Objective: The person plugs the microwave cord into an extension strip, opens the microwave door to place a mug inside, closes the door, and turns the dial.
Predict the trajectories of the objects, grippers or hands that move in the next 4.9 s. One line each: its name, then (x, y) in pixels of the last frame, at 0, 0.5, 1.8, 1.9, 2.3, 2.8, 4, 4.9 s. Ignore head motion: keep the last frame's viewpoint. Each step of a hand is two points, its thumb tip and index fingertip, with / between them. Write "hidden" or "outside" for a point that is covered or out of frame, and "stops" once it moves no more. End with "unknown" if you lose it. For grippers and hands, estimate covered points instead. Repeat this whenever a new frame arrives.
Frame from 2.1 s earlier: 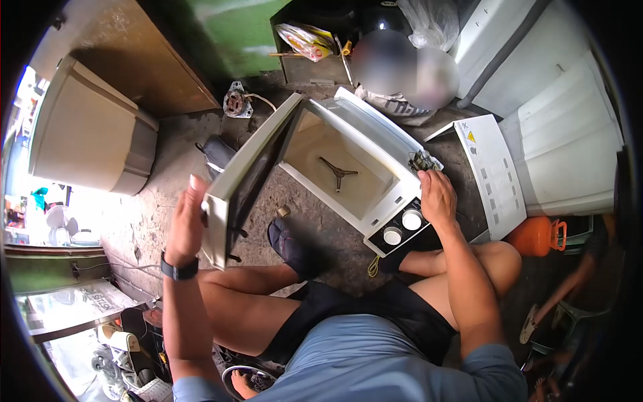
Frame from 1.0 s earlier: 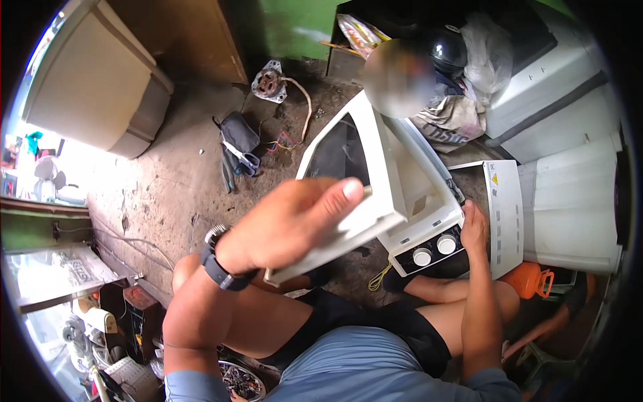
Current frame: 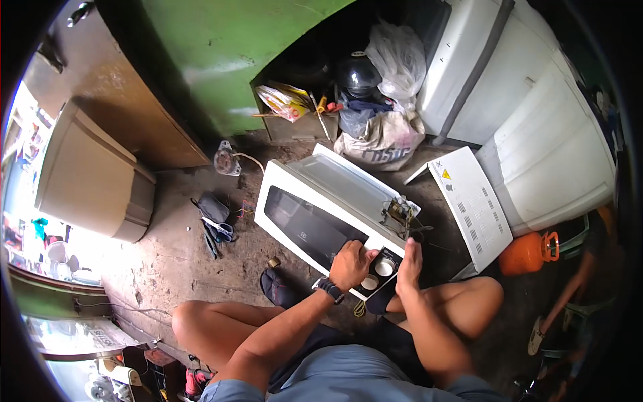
white microwave oven: (335, 216) (334, 217) (298, 187) (296, 189) (296, 194) stops
left hand: (376, 251)/(361, 254) (261, 160)/(270, 174) (215, 199)/(221, 196) (213, 207)/(223, 203) (215, 214)/(222, 207) (213, 217)/(222, 212) (386, 204)/(375, 182) (393, 215)/(398, 212)
right hand: (412, 240)/(403, 245) (410, 245)/(401, 247) (369, 203)/(367, 209) (366, 214)/(361, 219) (384, 204)/(382, 203) (380, 176)/(380, 165) (398, 182)/(391, 182) (406, 193)/(410, 197)

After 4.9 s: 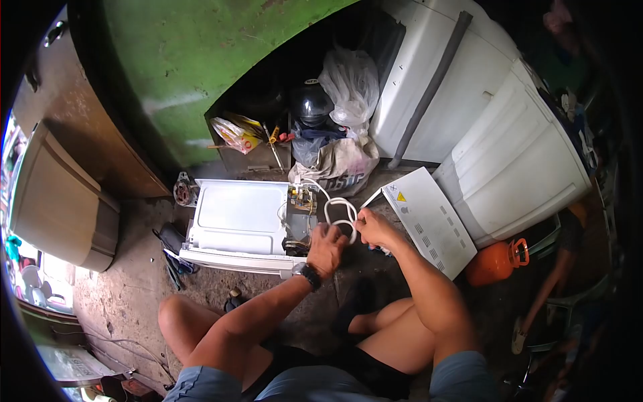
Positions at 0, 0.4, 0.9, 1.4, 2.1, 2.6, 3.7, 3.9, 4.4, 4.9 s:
white power cord with plug: (341, 214) (338, 225) (333, 225) (314, 215) (334, 196) (430, 213) (358, 270) (349, 266) (362, 266) (359, 268)
left hand: (342, 245)/(347, 241) (347, 261)/(353, 253) (350, 274)/(348, 253) (331, 236)/(326, 243) (304, 247)/(300, 247) (383, 347)/(406, 334) outside outside outside outside
right hand: (354, 222)/(360, 225) (350, 225)/(349, 230) (348, 225)/(349, 227) (343, 215)/(343, 217) (392, 181)/(389, 172) (510, 211)/(507, 215) (399, 262)/(395, 262) (397, 260)/(393, 259) (406, 260)/(401, 261) (402, 263)/(398, 262)

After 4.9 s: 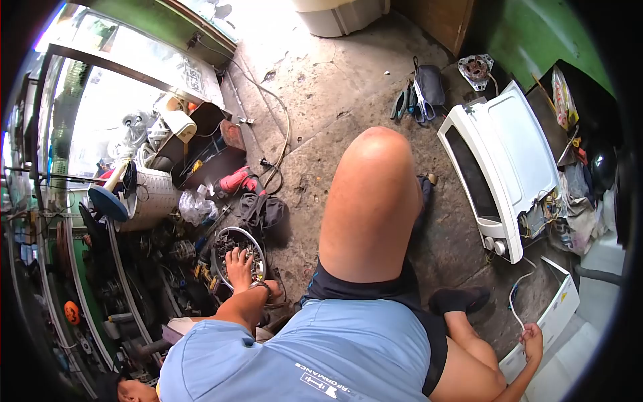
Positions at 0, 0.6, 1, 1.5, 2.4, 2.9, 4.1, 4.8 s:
white power cord with plug: (511, 294) (512, 297) (510, 297) (508, 290) (510, 293) (510, 295) (542, 288) (541, 288)
beige extension strip: hidden hidden hidden hidden (261, 291) (292, 273) (277, 226) (533, 75)
left hand: (275, 295)/(273, 286) (253, 242)/(256, 241) (228, 245)/(225, 244) (276, 282)/(266, 270) (255, 291)/(250, 289) (294, 273)/(292, 281) (289, 242)/(289, 229) (530, 94)/(524, 77)
right hand: (525, 333)/(524, 329) (523, 337)/(523, 332) (522, 336)/(522, 332) (529, 326)/(528, 322) (529, 327)/(528, 325) (527, 329)/(526, 325) (547, 325)/(548, 315) (547, 309)/(550, 298)

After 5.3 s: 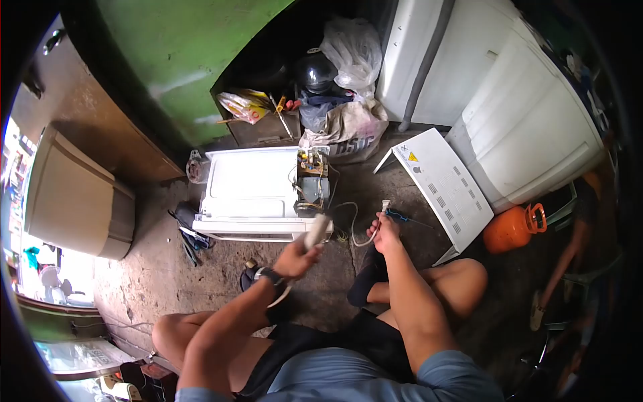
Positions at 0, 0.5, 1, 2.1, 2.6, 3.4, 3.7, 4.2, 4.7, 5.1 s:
white power cord with plug: (355, 231) (354, 243) (368, 224) (352, 209) (349, 203) (369, 207) (369, 211) (377, 220) stops
beige extension strip: (315, 234) (320, 246) (342, 225) (318, 254) (314, 245) (341, 253) (344, 254) (344, 257) (331, 266) (331, 266)
left hand: (321, 247)/(317, 239) (338, 233)/(354, 248) (347, 258)/(342, 249) (350, 262)/(345, 241) (351, 261)/(341, 239) (353, 268)/(336, 250) (318, 271)/(305, 262) (309, 242)/(294, 239) (304, 235)/(295, 235) (308, 227)/(298, 229)
right hand: (382, 212)/(376, 214) (360, 230)/(363, 231) (357, 231)/(359, 229) (368, 237)/(376, 235) (366, 233)/(374, 230) (376, 240)/(377, 240) (369, 240)/(369, 241) (367, 245)/(369, 243) (329, 232)/(327, 237) (332, 225)/(331, 229)

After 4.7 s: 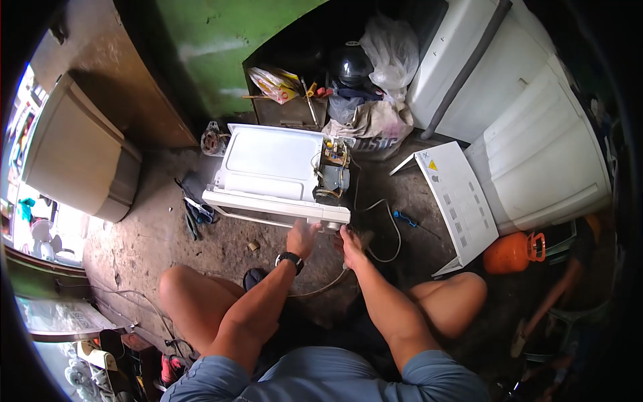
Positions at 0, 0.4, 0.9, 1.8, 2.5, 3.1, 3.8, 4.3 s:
left hand: (318, 224)/(309, 223) (324, 216)/(313, 217) (330, 215)/(321, 216) (217, 212)/(224, 211) (216, 198)/(215, 203) (208, 196)/(208, 200) (308, 224)/(301, 211) (298, 266)/(294, 263)
right hand: (343, 225)/(338, 229) (346, 218)/(343, 222) (352, 215)/(350, 220) (361, 213)/(358, 215) (354, 215)/(352, 216) (343, 198)/(342, 201) (331, 224)/(331, 226) (327, 224)/(327, 225)

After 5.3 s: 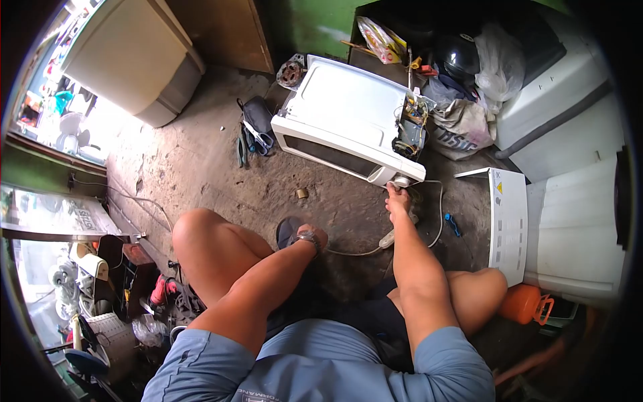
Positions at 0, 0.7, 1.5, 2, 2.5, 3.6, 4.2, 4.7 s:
left hand: (318, 244)/(318, 241) (344, 270)/(348, 263) (350, 280)/(355, 268) (350, 282)/(356, 274) (351, 282)/(357, 269) (362, 272)/(367, 261) (362, 227)/(351, 217) (366, 225)/(356, 217)
right hand: (388, 183)/(392, 190) (389, 184)/(390, 188) (387, 186)/(389, 192) (386, 182)/(392, 187) (389, 182)/(390, 186) (418, 264)/(420, 249) (435, 247)/(438, 237) (435, 249)/(436, 238)

